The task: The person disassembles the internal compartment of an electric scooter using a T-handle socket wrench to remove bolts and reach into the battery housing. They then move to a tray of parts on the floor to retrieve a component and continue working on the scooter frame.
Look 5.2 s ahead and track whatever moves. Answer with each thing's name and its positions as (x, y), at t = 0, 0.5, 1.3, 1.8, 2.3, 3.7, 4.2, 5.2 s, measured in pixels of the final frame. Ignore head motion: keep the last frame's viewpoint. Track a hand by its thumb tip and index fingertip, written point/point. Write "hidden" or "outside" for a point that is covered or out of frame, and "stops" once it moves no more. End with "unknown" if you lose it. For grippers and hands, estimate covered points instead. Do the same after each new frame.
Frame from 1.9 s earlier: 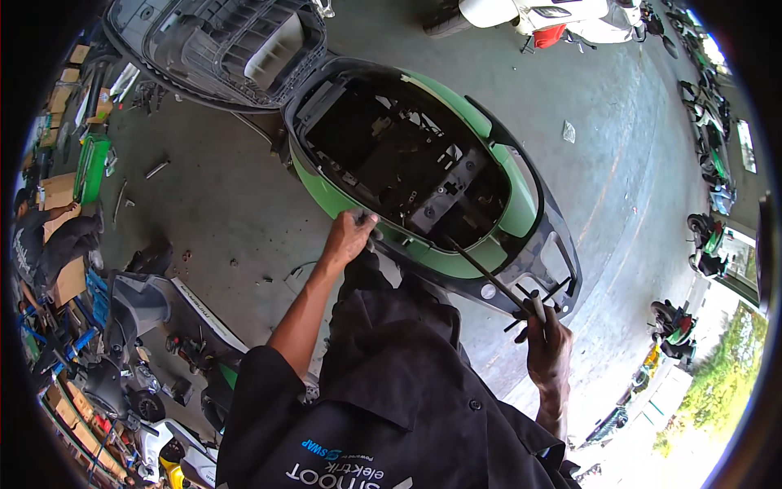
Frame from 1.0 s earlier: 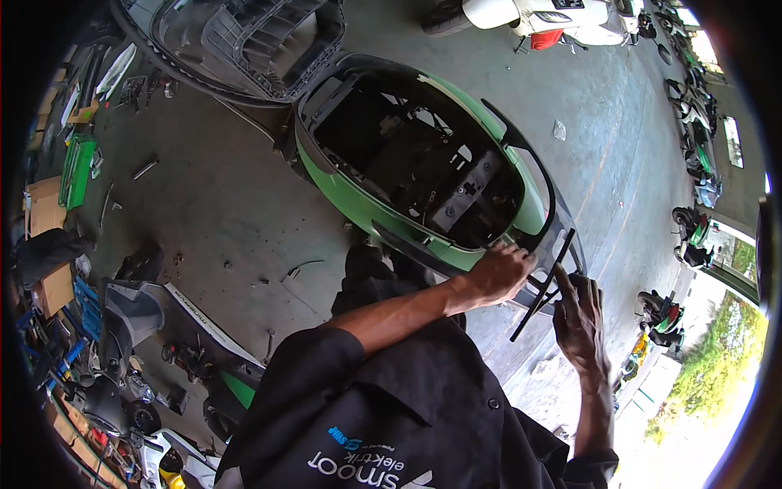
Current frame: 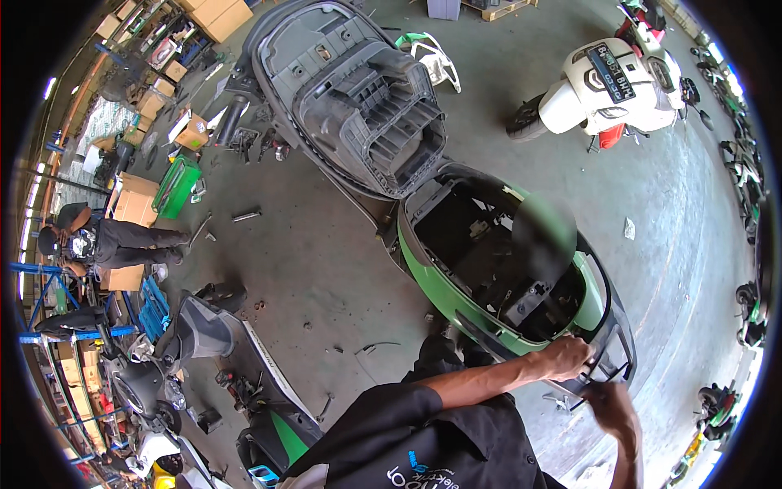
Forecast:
T-handle socket wrench: (584, 380) (585, 362) (564, 369) (566, 375) (565, 379) (548, 357) (539, 360) (567, 353)
left hand: (581, 367)/(576, 361) (569, 366)/(568, 355) (564, 367)/(560, 361) (560, 374)/(561, 366) (558, 376)/(562, 365) (526, 351)/(538, 319) (511, 346)/(521, 320) (500, 316)/(498, 312)
right hand: (588, 393)/(585, 378) (590, 370)/(589, 357) (581, 391)/(585, 387) (577, 402)/(577, 379) (573, 394)/(583, 370) (553, 376)/(553, 359) (558, 377)/(553, 358) (563, 361)/(559, 347)

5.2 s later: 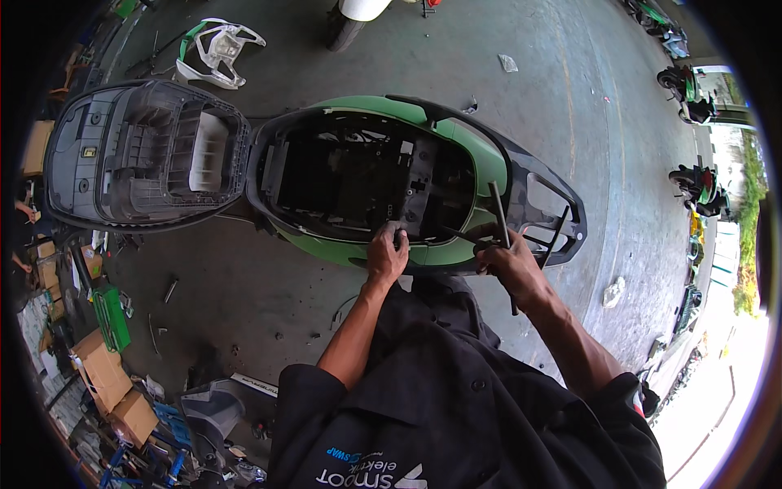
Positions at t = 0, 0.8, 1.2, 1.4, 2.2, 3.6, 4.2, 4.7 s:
T-handle socket wrench: (484, 242) (474, 240) (469, 264) (454, 314) (340, 388) (255, 389) (202, 369) (163, 348)
left hand: (402, 231)/(399, 228) (404, 229)/(401, 227) (411, 235)/(405, 221) (433, 263)/(429, 245) (356, 394)/(364, 401) (270, 391)/(279, 390) (187, 398)/(197, 400) (169, 362)/(178, 367)
right hand: (482, 255)/(472, 238) (486, 239)/(482, 231) (495, 282)/(477, 267) (465, 340)/(451, 321) unknown

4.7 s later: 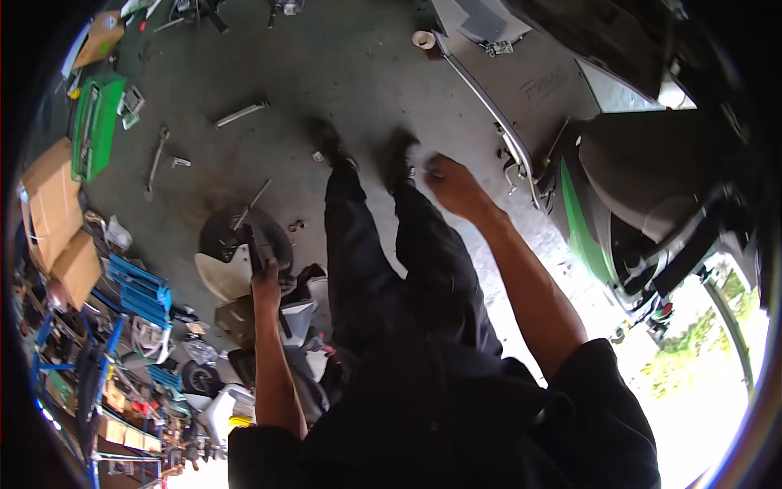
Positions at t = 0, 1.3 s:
T-handle socket wrench: (254, 225) (249, 205)
left hand: (271, 257)/(282, 265) (267, 230)/(273, 235)
right hand: (429, 177)/(432, 173) (443, 167)/(430, 175)

